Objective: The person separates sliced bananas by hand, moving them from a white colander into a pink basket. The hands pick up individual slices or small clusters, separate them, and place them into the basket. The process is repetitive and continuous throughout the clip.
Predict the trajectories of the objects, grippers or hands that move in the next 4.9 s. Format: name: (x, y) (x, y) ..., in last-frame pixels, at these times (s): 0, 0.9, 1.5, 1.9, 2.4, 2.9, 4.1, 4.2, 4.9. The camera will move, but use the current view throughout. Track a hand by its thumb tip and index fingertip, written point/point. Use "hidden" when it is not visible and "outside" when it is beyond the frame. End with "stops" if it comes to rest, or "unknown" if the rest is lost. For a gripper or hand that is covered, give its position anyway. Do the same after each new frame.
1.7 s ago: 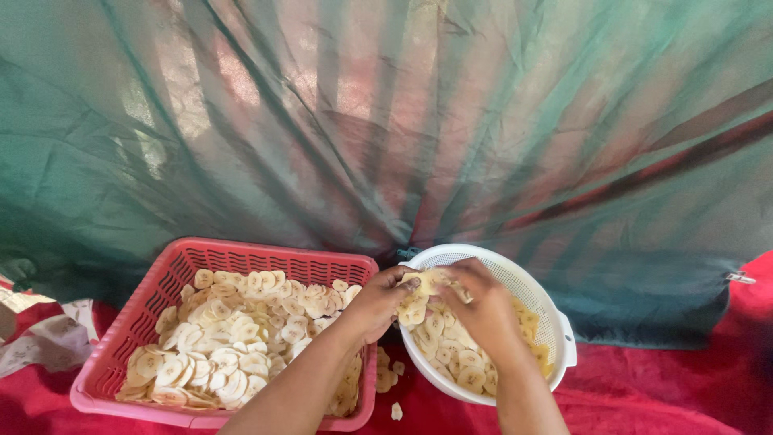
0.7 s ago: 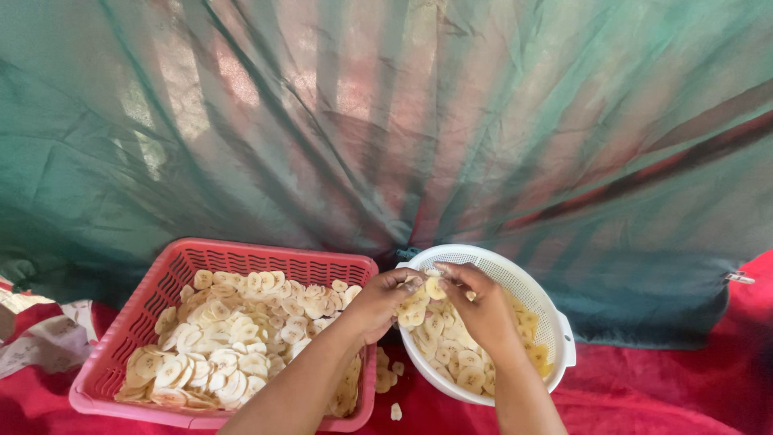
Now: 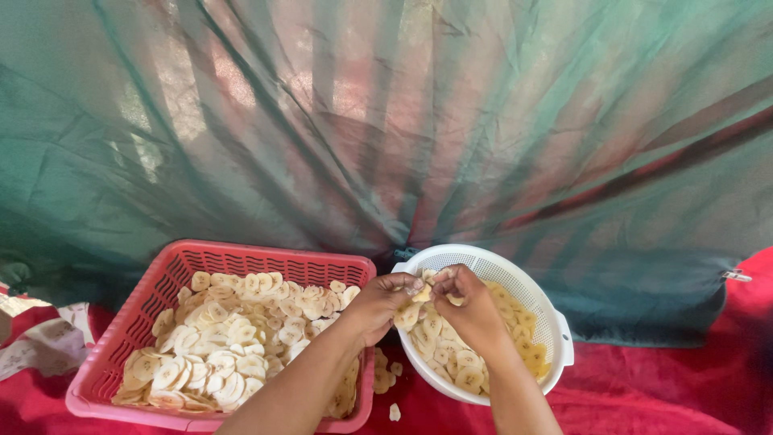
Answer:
left hand: (417, 285)/(426, 286) (429, 297)/(432, 288) (412, 277)/(419, 273) (398, 286)/(414, 259) (403, 298)/(417, 256) (417, 310)/(435, 266) (398, 291)/(411, 254) (399, 292)/(411, 252) (417, 298)/(431, 269)
right hand: (432, 297)/(436, 283) (441, 289)/(437, 282) (479, 266)/(483, 253) (425, 308)/(419, 288) (440, 287)/(436, 274) (428, 304)/(418, 274) (416, 310)/(415, 295) (422, 308)/(417, 292) (441, 284)/(440, 274)

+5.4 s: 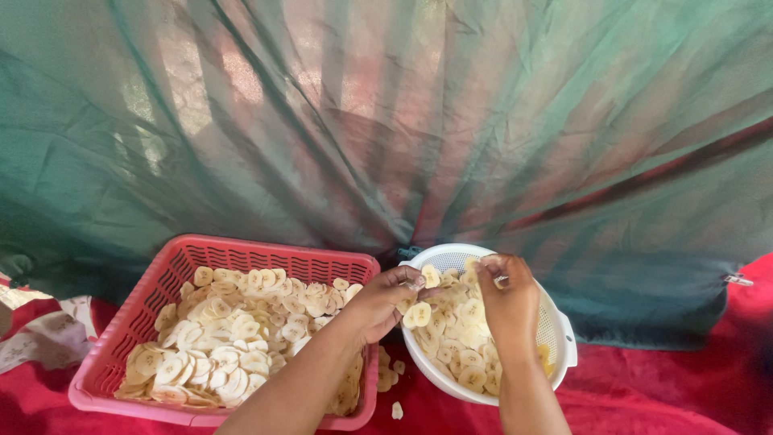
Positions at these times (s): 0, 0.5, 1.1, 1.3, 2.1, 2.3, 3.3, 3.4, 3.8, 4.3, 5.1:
large clump of banana slices: hidden hidden hidden hidden hidden hidden hidden hidden hidden (339, 295) (418, 265)
left hand: (419, 287)/(423, 282) (426, 299)/(429, 285) (409, 316)/(425, 250) (411, 317)/(428, 251) (420, 286)/(413, 251) (396, 249)/(407, 244) (371, 254)/(377, 245) (335, 286)/(336, 275) (314, 319)/(335, 297) (320, 306)/(338, 286) (422, 286)/(428, 261)
right hand: (479, 268)/(486, 262) (445, 281)/(443, 268) (428, 305)/(424, 277) (428, 301)/(427, 289) (448, 282)/(442, 273) (487, 263)/(496, 257) (476, 269)/(484, 259) (480, 268)/(493, 256) (488, 264)/(500, 247) (488, 262)/(492, 250) (436, 291)/(436, 271)

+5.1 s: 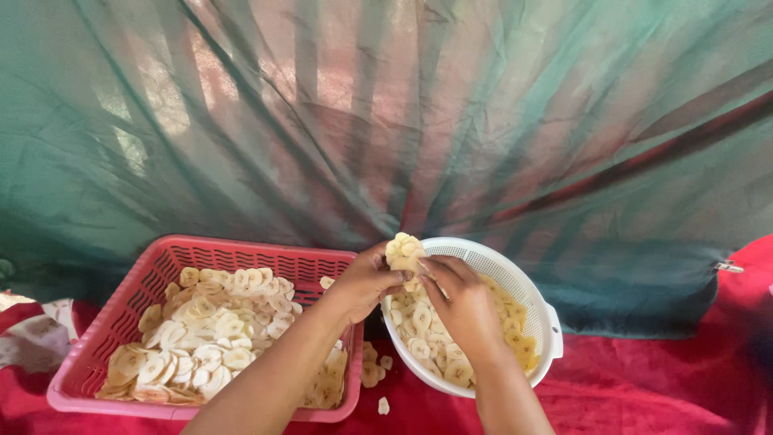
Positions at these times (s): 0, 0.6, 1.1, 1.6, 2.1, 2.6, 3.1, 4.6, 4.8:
large clump of banana slices: (405, 255) (414, 270) (416, 281) (418, 294) (420, 287) stops
left hand: (410, 276)/(416, 252) (414, 286)/(422, 261) (418, 294)/(430, 274) (420, 304)/(436, 287) (416, 284)/(427, 274) (408, 270)/(421, 268) (411, 272)/(425, 271) (418, 273)/(427, 271) (418, 273)/(428, 272)
right hand: (422, 280)/(422, 260) (454, 261)/(451, 247) (429, 274)/(434, 263) (424, 284)/(417, 262) (475, 260)/(471, 244) (420, 281)/(427, 268) (428, 278)/(429, 267) (442, 270)/(441, 250) (449, 268)/(445, 252)

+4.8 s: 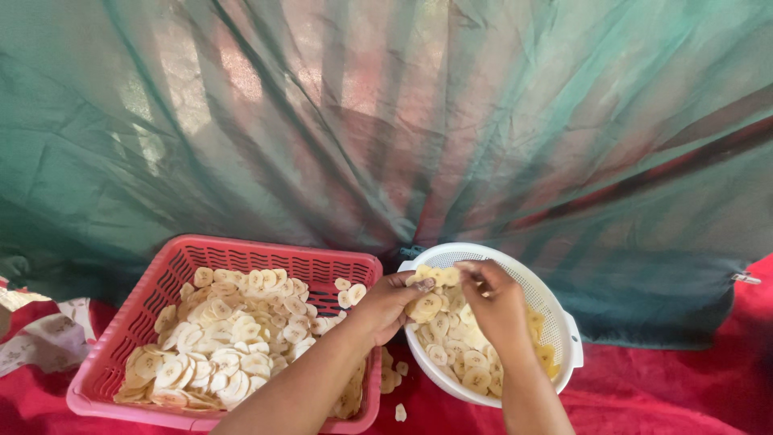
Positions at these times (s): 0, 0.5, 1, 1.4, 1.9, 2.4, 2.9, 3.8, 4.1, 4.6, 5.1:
large clump of banana slices: (426, 295) (426, 297) (431, 307) (429, 308) (431, 312) (430, 303) (431, 304) (426, 291) stops
left hand: (429, 283)/(437, 282) (429, 295)/(442, 285) (434, 296)/(449, 296) (428, 286)/(447, 287) (427, 283)/(447, 288) (430, 293)/(438, 293) (431, 300)/(438, 293) (413, 294)/(426, 267) (416, 295)/(423, 262) (421, 292)/(423, 262) (421, 291)/(425, 260)
right hand: (460, 279)/(457, 262) (468, 267)/(465, 255) (452, 277)/(451, 272) (459, 278)/(458, 272) (438, 293)/(443, 281) (449, 283)/(448, 278) (454, 277)/(453, 272) (468, 274)/(470, 266) (431, 301)/(429, 285) (436, 294)/(431, 279) (439, 294)/(433, 278)

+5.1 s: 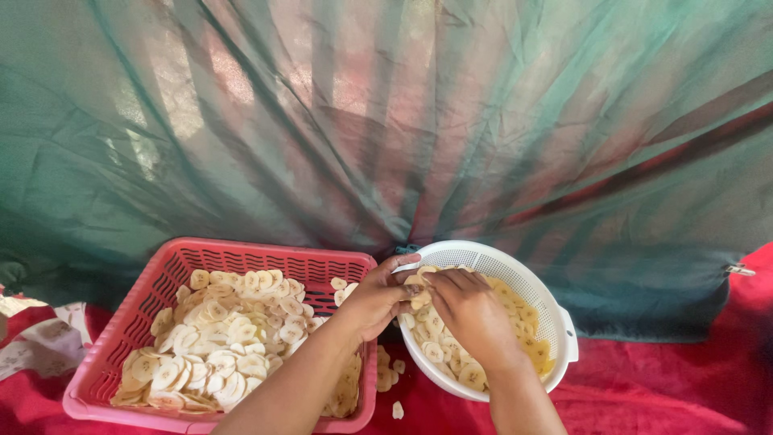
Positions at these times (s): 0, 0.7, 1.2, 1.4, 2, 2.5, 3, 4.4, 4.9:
large clump of banana slices: (418, 288) (422, 283) (419, 278) (420, 276) (419, 275) (420, 271) (419, 276) (421, 265) (423, 267)
left hand: (417, 289)/(420, 258) (411, 289)/(420, 256) (399, 285)/(411, 248) (408, 285)/(413, 246) (404, 285)/(409, 244) (412, 288)/(412, 247) (409, 279)/(410, 246) (402, 278)/(410, 239) (410, 281)/(414, 241)
right hand: (434, 293)/(428, 276) (443, 285)/(442, 266) (448, 276)/(448, 264) (423, 296)/(426, 276) (478, 260)/(481, 249) (423, 293)/(429, 275) (457, 270)/(456, 255) (426, 294)/(426, 271) (428, 288)/(428, 274)

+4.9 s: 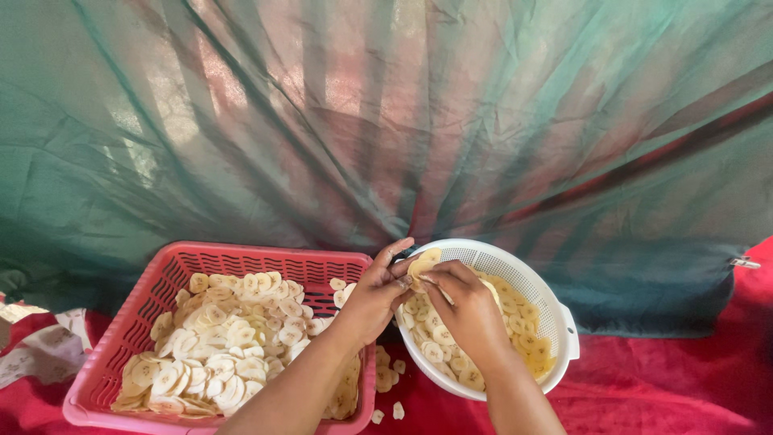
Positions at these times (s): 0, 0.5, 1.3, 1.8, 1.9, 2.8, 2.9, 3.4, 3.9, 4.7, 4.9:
large clump of banana slices: (422, 267) (417, 266) (425, 271) (416, 261) (415, 261) (420, 262) (414, 261) (415, 262) (417, 267) (417, 284) (421, 288)
left hand: (408, 281)/(412, 241) (404, 277)/(404, 239) (424, 285)/(417, 242) (404, 273)/(397, 237) (404, 273)/(397, 237) (411, 278)/(400, 237) (406, 276)/(397, 237) (408, 280)/(401, 237) (409, 281)/(407, 243) (413, 283)/(421, 265) (420, 285)/(428, 269)
right hand: (426, 289)/(425, 275) (474, 259)/(475, 249) (425, 280)/(441, 270) (473, 257)/(477, 251) (469, 262)/(473, 251) (453, 266)/(455, 256) (473, 259)/(476, 251) (436, 284)/(427, 270) (478, 254)/(480, 235) (475, 258)/(470, 251) (468, 258)/(465, 253)

